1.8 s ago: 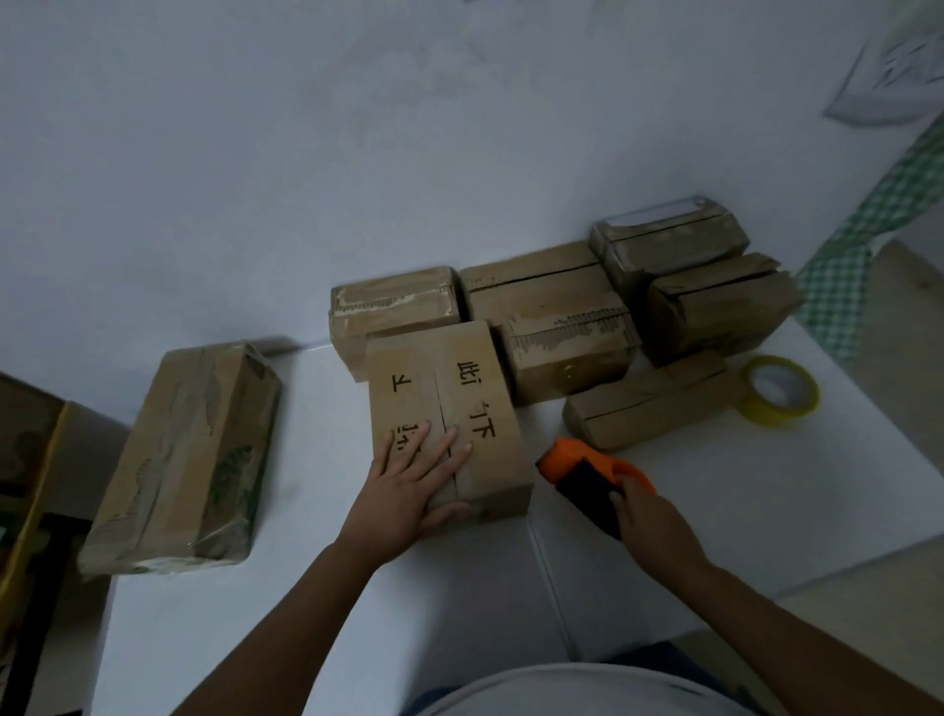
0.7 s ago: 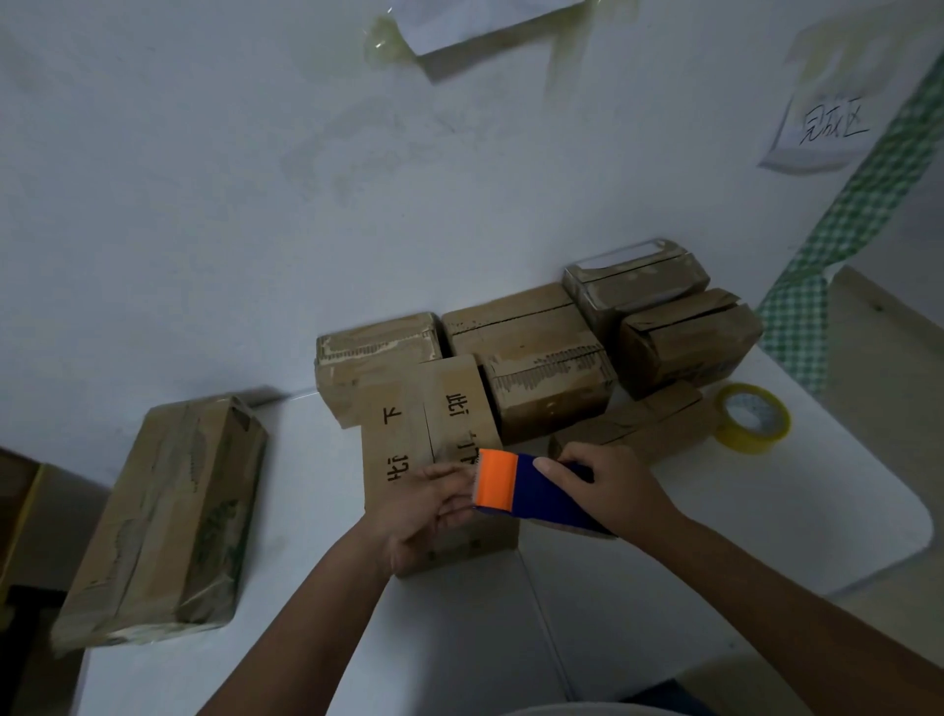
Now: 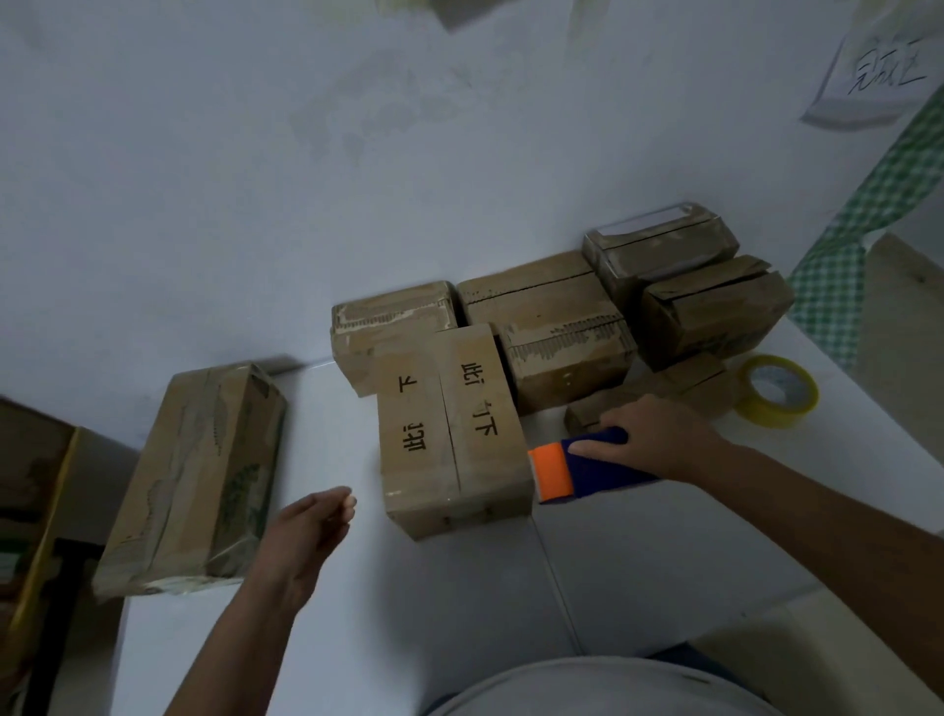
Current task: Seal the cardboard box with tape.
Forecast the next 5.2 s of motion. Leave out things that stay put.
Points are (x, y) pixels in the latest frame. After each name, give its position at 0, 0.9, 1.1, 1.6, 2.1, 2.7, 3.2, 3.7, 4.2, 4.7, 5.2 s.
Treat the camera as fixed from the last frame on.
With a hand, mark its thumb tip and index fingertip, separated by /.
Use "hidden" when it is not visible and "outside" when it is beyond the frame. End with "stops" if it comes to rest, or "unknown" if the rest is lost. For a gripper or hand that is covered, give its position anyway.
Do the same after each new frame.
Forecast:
large cardboard box with Chinese characters: (450, 428) (450, 428) (450, 428) (450, 428) (450, 428) (450, 428) (442, 411) (459, 406) (470, 401) (476, 404) (479, 404)
orange and blue tape dispenser: (590, 465) (596, 462) (599, 464) (594, 457) (583, 473) (576, 492) (577, 491) (590, 491) (615, 490) (640, 485) (634, 487)
left hand: (343, 493)/(352, 493) (353, 508)/(362, 513) (349, 505)/(359, 507) (352, 516)/(360, 512) (379, 494)/(363, 517) (339, 493)/(354, 506) (404, 449)/(406, 418) (506, 486)/(513, 439) (508, 485)/(513, 438) (506, 485)/(514, 439) (514, 484)/(521, 464)
right hand: (572, 446)/(607, 445) (580, 443)/(609, 447) (585, 443)/(610, 445) (578, 438)/(609, 437) (555, 454)/(600, 452) (558, 474)/(600, 479) (554, 471)/(596, 477) (575, 473)/(613, 477) (603, 471)/(639, 478) (629, 464)/(665, 472) (607, 466)/(661, 473)

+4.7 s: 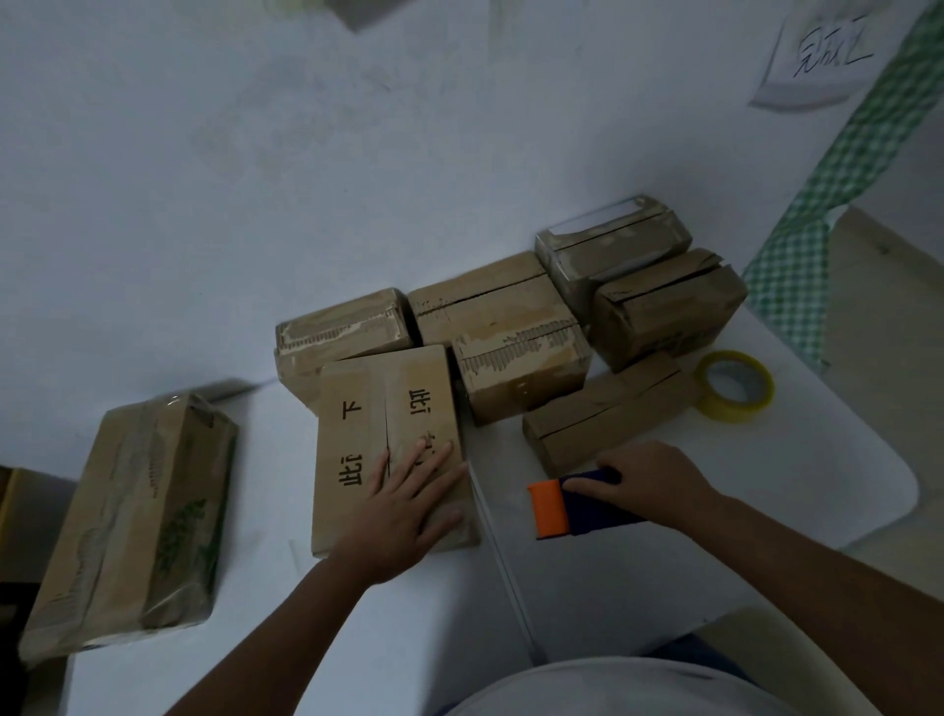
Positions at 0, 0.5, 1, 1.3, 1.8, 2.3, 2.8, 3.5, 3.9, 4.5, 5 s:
orange and blue tape dispenser: (587, 505) (583, 505) (561, 512) (604, 495) (602, 517) stops
left hand: (454, 511)/(461, 462) (461, 510)/(471, 486) (463, 508)/(471, 492) (460, 509)/(469, 492) (459, 510)/(468, 480) (448, 500)/(462, 468) (447, 533)/(444, 472) (481, 528)/(449, 484) (451, 544)/(448, 478) stops
right hand: (573, 486)/(615, 487) (554, 487)/(610, 488) (538, 490)/(584, 497) (598, 481)/(624, 484) (507, 514)/(496, 542) (520, 515)/(530, 498) (511, 512)/(519, 497) (521, 496)/(515, 504) (496, 487)/(492, 491) (515, 458)/(511, 463) (510, 481)/(502, 489)

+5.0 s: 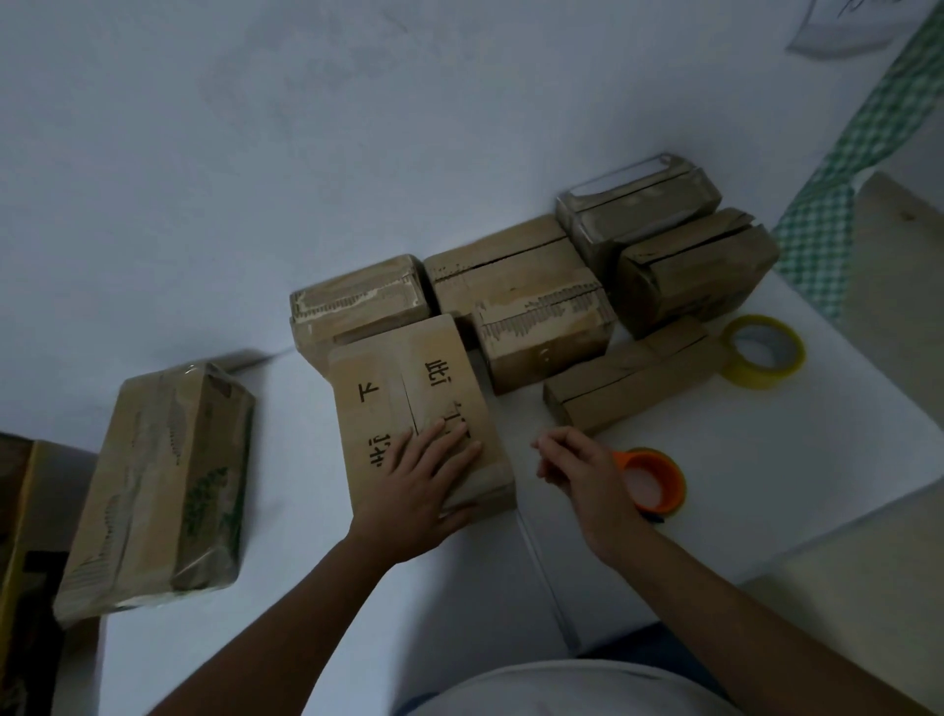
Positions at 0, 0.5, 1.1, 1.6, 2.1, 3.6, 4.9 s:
large cardboard box with Chinese characters: (416, 422) (419, 424) (422, 424) (424, 422) (419, 416) (407, 430) (394, 424)
left hand: (478, 508)/(473, 442) (481, 512)/(475, 442) (514, 487)/(480, 436) (507, 475)/(477, 432) (505, 473)/(477, 433) (282, 521)/(303, 515) (351, 505)/(358, 500)
right hand: (539, 443)/(531, 450) (535, 461)/(526, 470) (536, 462)/(527, 470) (533, 458)/(523, 469) (510, 455)/(506, 458) (393, 538)/(379, 455) (368, 529)/(373, 454)

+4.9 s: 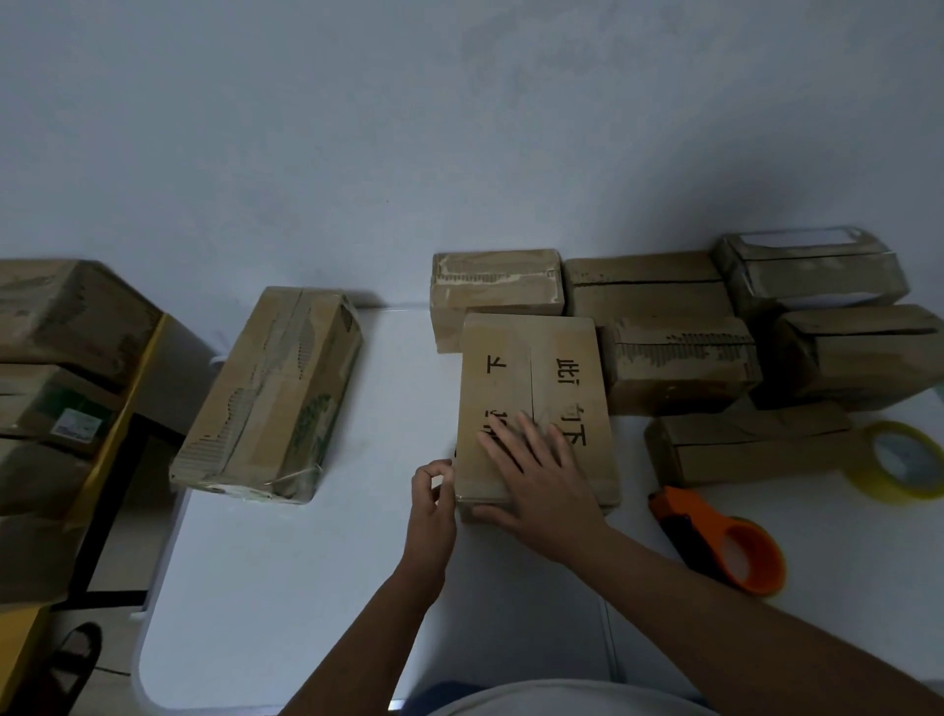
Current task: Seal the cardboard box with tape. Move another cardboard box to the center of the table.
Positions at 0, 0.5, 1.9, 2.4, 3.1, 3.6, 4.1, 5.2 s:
large cardboard box with Chinese characters: (534, 413) (537, 414) (433, 489) (350, 514) stops
small cardboard box with pale tape marks: (497, 291) (497, 291) (497, 291) (497, 291) (497, 290) (471, 323) (495, 345) (561, 425)
left hand: (451, 473)/(458, 471) (437, 477)/(460, 479) (440, 486)/(432, 447) (425, 446)/(417, 420) (438, 301)/(420, 298) (404, 302)/(399, 306) (427, 320)/(424, 327) (577, 473)/(559, 394)
right hand: (471, 503)/(486, 433) (473, 501)/(491, 433) (520, 440)/(521, 432) (544, 438)/(539, 434) (549, 292)/(556, 296) (542, 334)/(549, 330) (556, 363)/(559, 358) (651, 447)/(635, 457)

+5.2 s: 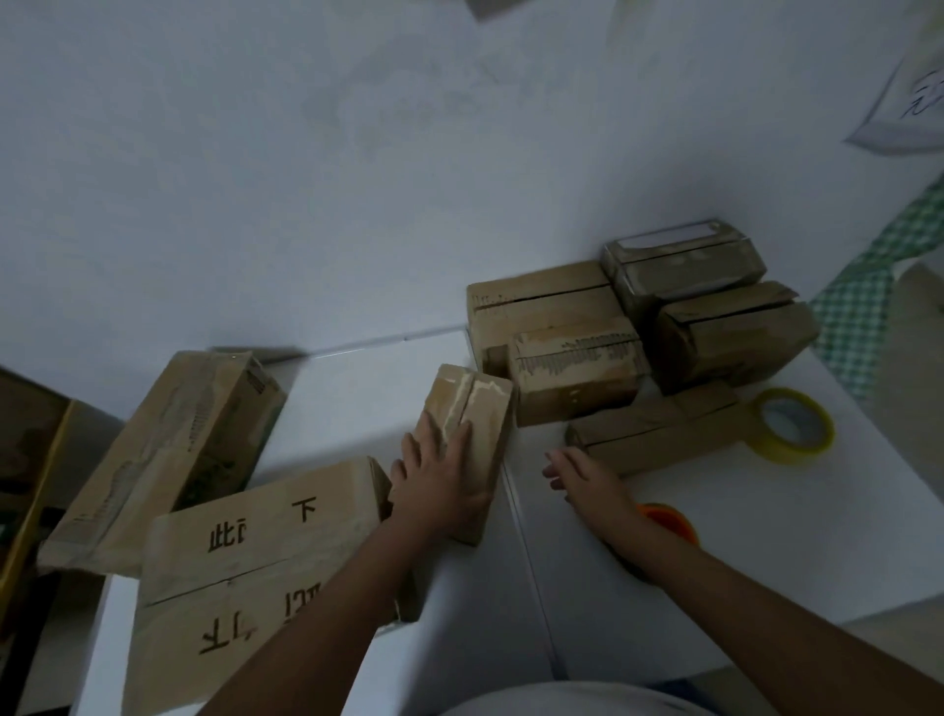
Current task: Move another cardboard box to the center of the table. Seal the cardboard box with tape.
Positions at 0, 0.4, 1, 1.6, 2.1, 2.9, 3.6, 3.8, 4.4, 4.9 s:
orange and blue tape dispenser: (656, 531) (656, 531) (650, 530) (655, 465) (591, 506) (611, 500) (630, 506) (628, 506) (628, 503) (645, 507)
small cardboard box with pale tape marks: (465, 447) (496, 502) (527, 524) (557, 525) (555, 529) (555, 529) (541, 524) (537, 521) (555, 523) (554, 522)
left hand: (490, 490)/(464, 417) (465, 562)/(504, 480) (522, 557)/(525, 485) (537, 553)/(548, 488) (509, 487)/(524, 487) (454, 481)/(467, 481) (442, 515)/(458, 528) (447, 514)/(455, 529) (514, 496)/(469, 461) (542, 565)/(540, 458)
right hand: (551, 453)/(541, 464) (585, 477)/(581, 476) (643, 556)/(647, 545) (666, 447)/(668, 468) (599, 484)/(608, 491) (601, 482)/(625, 483) (598, 489)/(636, 481) (595, 487)/(631, 476) (595, 486)/(630, 476) (615, 490)/(658, 492)

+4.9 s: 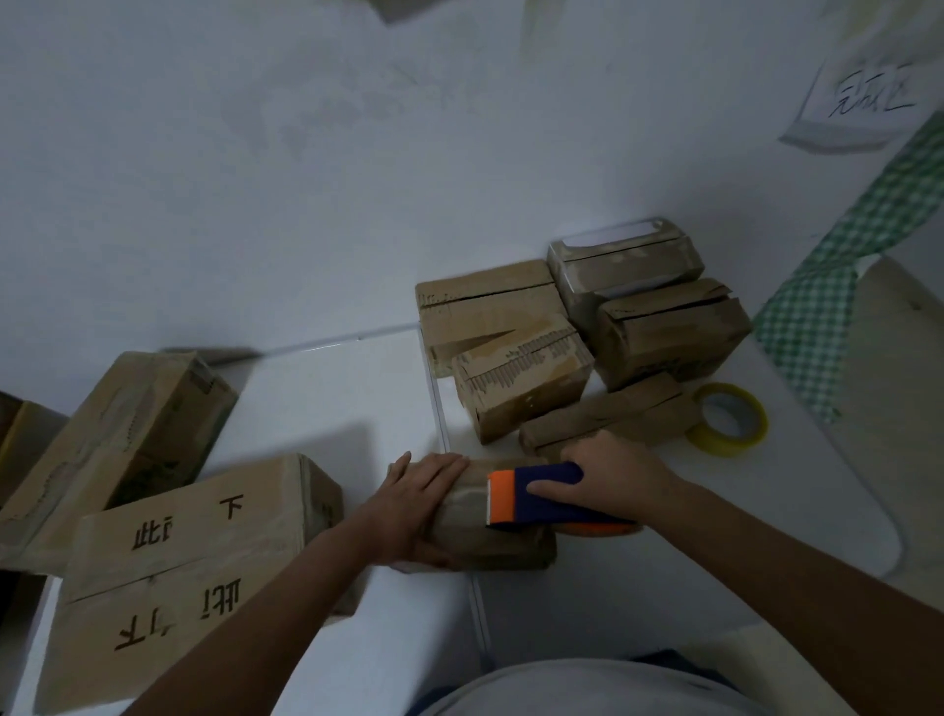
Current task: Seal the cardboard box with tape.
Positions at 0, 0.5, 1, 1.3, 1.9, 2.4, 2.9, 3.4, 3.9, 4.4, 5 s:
orange and blue tape dispenser: (553, 499) (553, 505) (564, 512) (604, 524) (580, 529) (583, 514) (580, 517) (575, 517) (557, 519) (557, 502) (553, 508)
small cardboard box with pale tape marks: (472, 515) (430, 496) (428, 495) (431, 492) (428, 487) (433, 452) (425, 450) (432, 478) (436, 473) (442, 452) (442, 452)
left hand: (461, 558)/(466, 453) (430, 520)/(432, 435) (455, 479)/(436, 427) (456, 477)/(437, 424) (516, 491)/(485, 444) (470, 523)/(467, 447) (433, 538)/(442, 459) (439, 568)/(447, 493) (440, 553)/(449, 489) (473, 468)/(494, 483) (474, 490)/(484, 498)
right hand: (526, 483)/(574, 484) (530, 491)/(573, 497) (548, 499)/(576, 502) (583, 507)/(620, 519) (555, 501)/(587, 512) (587, 536)/(590, 525) (455, 527)/(443, 534) (570, 521)/(585, 537) (584, 521)/(574, 506) (568, 473)/(566, 488) (540, 487)/(560, 490)

